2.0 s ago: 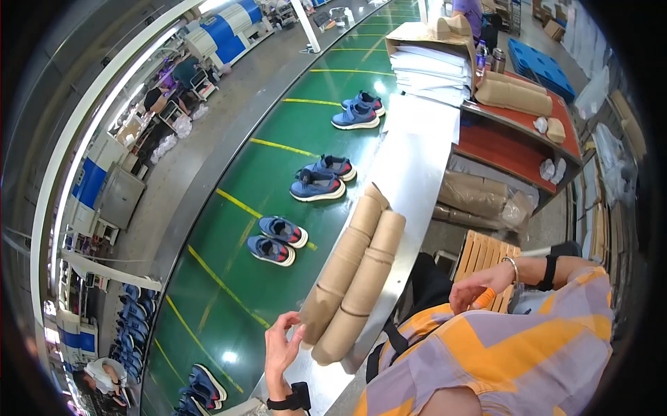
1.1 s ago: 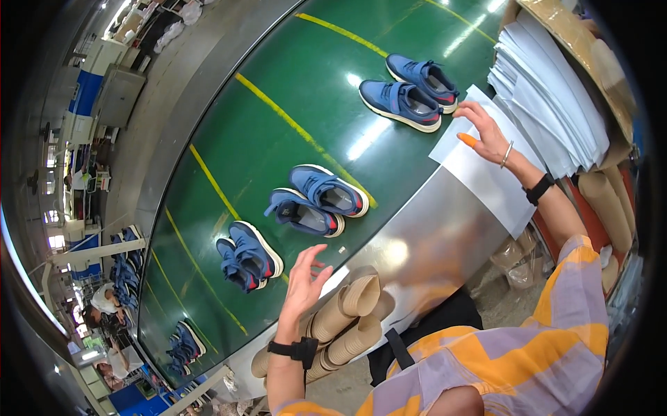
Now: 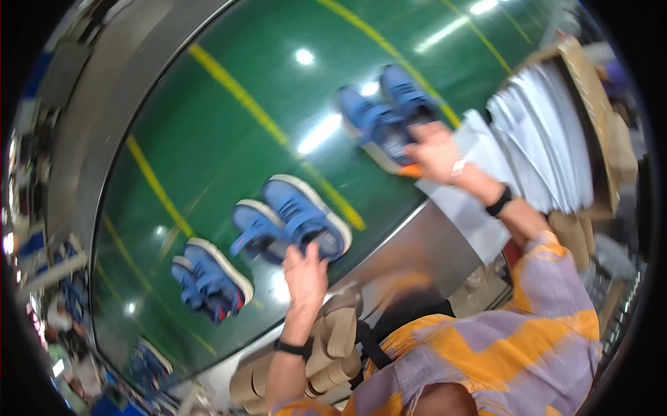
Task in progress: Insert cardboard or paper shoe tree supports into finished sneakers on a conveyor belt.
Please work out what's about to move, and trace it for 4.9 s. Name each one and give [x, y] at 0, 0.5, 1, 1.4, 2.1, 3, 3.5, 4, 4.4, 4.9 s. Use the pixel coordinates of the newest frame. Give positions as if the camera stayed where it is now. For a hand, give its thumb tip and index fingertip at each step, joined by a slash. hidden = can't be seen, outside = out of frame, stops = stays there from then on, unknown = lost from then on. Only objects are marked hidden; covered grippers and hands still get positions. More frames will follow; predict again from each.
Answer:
blue sneaker: [263, 233] [223, 274] [261, 284] stops
blue sneaker: [306, 216] [257, 265] [316, 254] stops
blue sneaker: [375, 130] [300, 226] stops
blue sneaker: [410, 101] [364, 156] stops
white tissue paper sheet: [469, 198] [469, 198] [477, 194] [445, 215] [379, 292] [438, 328] [458, 349] [447, 402] [462, 381] [398, 285]
brown cardboard shoe insert: [342, 324] [342, 324] [342, 324] [341, 334] hidden [362, 301] [434, 329] [499, 348] hidden hidden
left hand: [324, 263]/[314, 248] [264, 306]/[254, 287] [354, 364]/[347, 342] [339, 357]/[336, 337] [381, 374]/[369, 363] [388, 327]/[371, 308] [442, 352]/[448, 339] [442, 397]/[447, 373] [451, 370]/[463, 352] [344, 293]/[360, 270]
right hand: [412, 167]/[413, 153] [364, 237]/[361, 219] [446, 209]/[448, 206] [412, 216]/[411, 213] [322, 315]/[319, 307] [441, 333]/[433, 329] [434, 356]/[449, 373] [473, 405]/[519, 382] [458, 391]/[481, 380] [405, 288]/[419, 260]

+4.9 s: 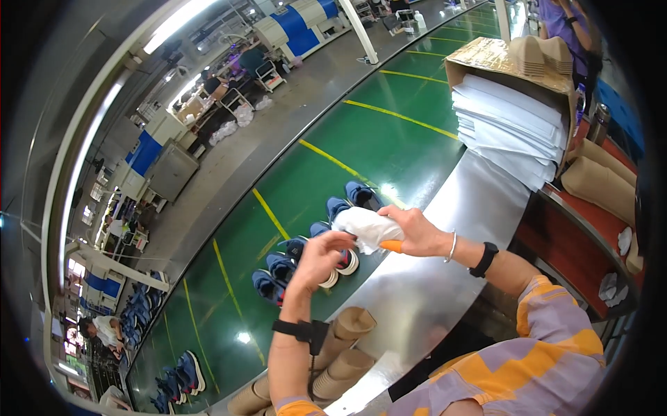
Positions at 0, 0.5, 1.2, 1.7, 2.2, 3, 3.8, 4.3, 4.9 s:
blue sneaker: [338, 209] [355, 223] [351, 218] [359, 238] stops
white tissue paper sheet: [366, 228] [349, 216] [349, 220] [349, 223] [349, 223] [349, 223] [349, 223] [349, 223] hidden
left hand: [342, 257]/[352, 239] [344, 209]/[336, 213] [339, 210]/[334, 208] [307, 273]/[301, 260] [406, 400]/[406, 392] [392, 360]/[391, 355] [384, 372]/[387, 368] [364, 398]/[357, 386] [367, 394]/[362, 386]
right hand: [384, 245]/[382, 215] [358, 221]/[359, 198] [350, 210]/[348, 200] [436, 325]/[441, 322] [439, 343]/[436, 334] [454, 361]/[458, 358] [457, 350]/[459, 347] [487, 329]/[488, 333] [479, 345]/[478, 347]

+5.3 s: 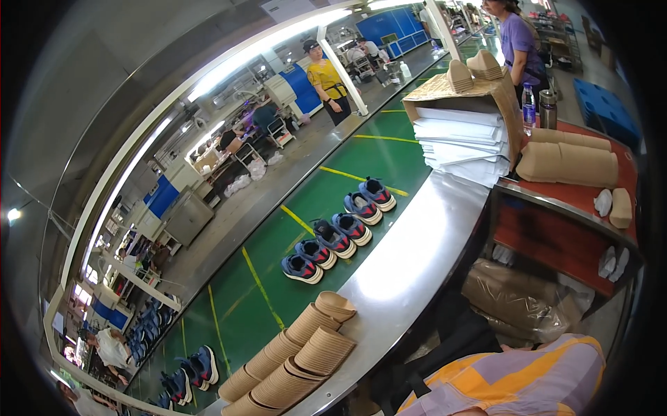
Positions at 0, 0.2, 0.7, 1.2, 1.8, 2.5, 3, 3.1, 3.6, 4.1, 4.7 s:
brown cardboard shoe insert: hidden hidden hidden hidden hidden [344, 344] [344, 344] [345, 344] [347, 343] [401, 257] [415, 226]
left hand: [382, 400]/[376, 399] [386, 398]/[378, 400] [401, 415]/outside outside [434, 408]/[432, 406] [230, 414]/[226, 414] [325, 340]/[309, 330] [349, 342]/[328, 328] [356, 349]/[330, 328] [413, 251]/[399, 249] [423, 219]/[414, 223]
right hand: [496, 348]/[495, 351] [501, 346]/[501, 351] [457, 326]/[461, 329] [425, 321]/[430, 324] [449, 289]/[456, 294] [383, 311]/[372, 299] [357, 319]/[352, 317] [360, 316]/[358, 312] [351, 342]/[353, 340] [415, 194]/[412, 190] [451, 127]/[456, 128]

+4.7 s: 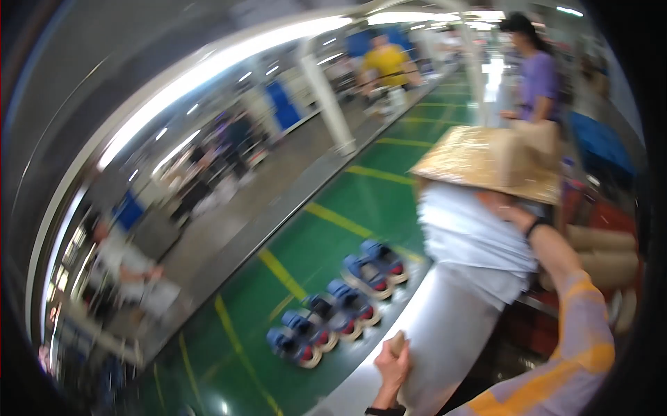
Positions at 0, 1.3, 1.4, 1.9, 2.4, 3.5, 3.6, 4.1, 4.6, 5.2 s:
white tissue paper sheet: hidden [479, 215] [479, 215] [479, 215] [477, 216] [475, 235] [473, 233] [474, 234] [406, 315] [396, 266]
brown cardboard shoe insert: [396, 345] [412, 338] [407, 330] [419, 324] [442, 276] [454, 267] [453, 268] [433, 274] [376, 276] hidden
left hand: [408, 340]/[396, 343] [421, 337]/[403, 328] [421, 331]/[404, 324] [431, 325]/[418, 321] [450, 276]/[435, 264] [450, 251]/[451, 248] [447, 251]/[448, 249] [434, 268]/[434, 266] [409, 294]/[391, 281] [470, 341]/[467, 313]
right hand: [464, 203]/[468, 202] [478, 201]/[479, 199] [476, 203]/[475, 197] [476, 204]/[474, 196] [477, 205]/[475, 200] [480, 253]/[473, 238] [482, 250]/[476, 233] [451, 286]/[444, 264] [400, 302]/[389, 285] [405, 262]/[417, 222]

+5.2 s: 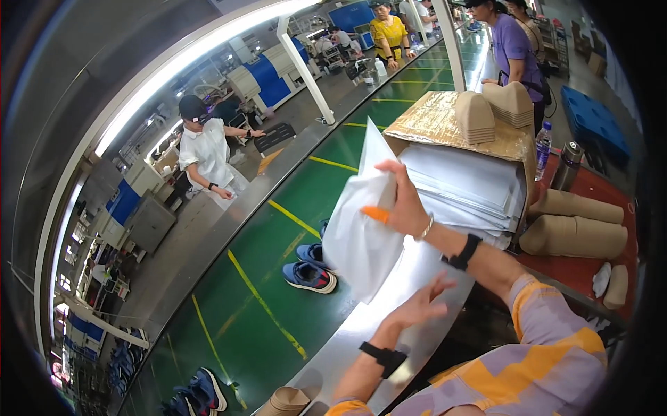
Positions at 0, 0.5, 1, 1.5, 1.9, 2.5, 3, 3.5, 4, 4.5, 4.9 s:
blue sneaker: [310, 278] [310, 278] [310, 278] [310, 278] [310, 278] [310, 278] [310, 278] [310, 278] [310, 278] [288, 279] [245, 344]
blue sneaker: [312, 255] [312, 255] [312, 255] [312, 255] [312, 255] [312, 255] [312, 255] [312, 255] [312, 255] [299, 260] [257, 329]
blue sneaker: [345, 239] [345, 239] [345, 239] [345, 239] [345, 239] [345, 239] [345, 239] [345, 239] [345, 239] [322, 248] [279, 316]
blue sneaker: [365, 220] [365, 220] [365, 220] [365, 220] [365, 220] [365, 220] [365, 220] [365, 220] [365, 220] [334, 231] [295, 294]
white tissue paper sheet: [363, 220] [404, 254] [407, 237] [340, 243] [330, 257] [357, 207] [394, 211] hidden hidden hidden hidden
left hand: [444, 297]/[442, 271] [415, 245]/[411, 233] [412, 250]/[406, 236] [336, 247]/[325, 236] [328, 259]/[318, 249] [362, 211]/[353, 204] [384, 199]/[378, 194] [383, 194]/[380, 195] [380, 201]/[375, 194] [351, 273]/[344, 263] [292, 337]/[289, 326]
right hand: [372, 216]/[378, 178] [423, 239]/[446, 191] [384, 222]/[391, 205] [398, 196]/[399, 191] [384, 206]/[384, 201] [376, 220]/[369, 197] [405, 210]/[401, 201] [395, 204]/[390, 186] [384, 190]/[383, 185] [369, 262]/[361, 258] [309, 320]/[303, 317]

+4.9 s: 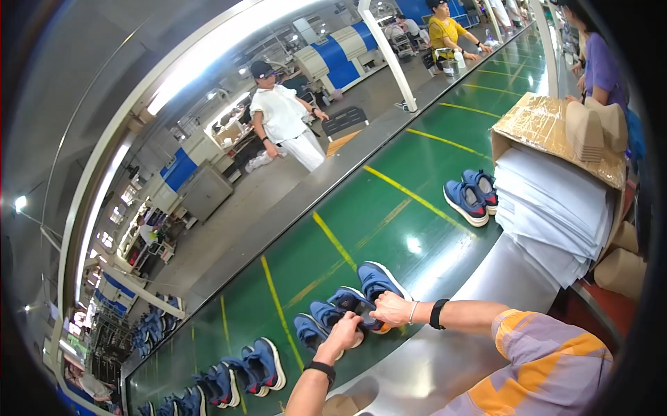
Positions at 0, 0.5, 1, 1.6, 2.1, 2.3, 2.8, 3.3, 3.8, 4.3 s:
blue sneaker: [312, 335] [331, 326] stops
blue sneaker: [330, 320] [350, 311] stops
blue sneaker: [359, 309] [376, 294] stops
blue sneaker: [382, 286] [395, 277] stops
white tissue paper sheet: hidden hidden hidden [549, 185] [549, 185] [544, 188] [541, 185] [538, 184] [548, 193] [455, 319]
brown cardboard shoe insert: hidden [341, 413] [336, 414] [463, 320] [466, 320] [459, 318] [446, 327] [451, 330] [463, 331] [459, 379]
left hand: [364, 331]/[361, 319] [349, 413]/[339, 386] [340, 406]/[320, 375] [457, 312]/[444, 313] [463, 319]/[453, 309] [458, 318]/[446, 307] [445, 328]/[436, 321] [452, 331]/[443, 326] [459, 325]/[450, 319] [455, 322]/[454, 316]
right hand: [385, 315]/[378, 311] [336, 398]/[345, 394] [341, 383]/[341, 382] [539, 181]/[542, 169] [541, 167]/[547, 161] [530, 187]/[533, 187] [536, 175]/[537, 158] [545, 171]/[546, 166] [529, 172]/[530, 170] [441, 353]/[433, 335]

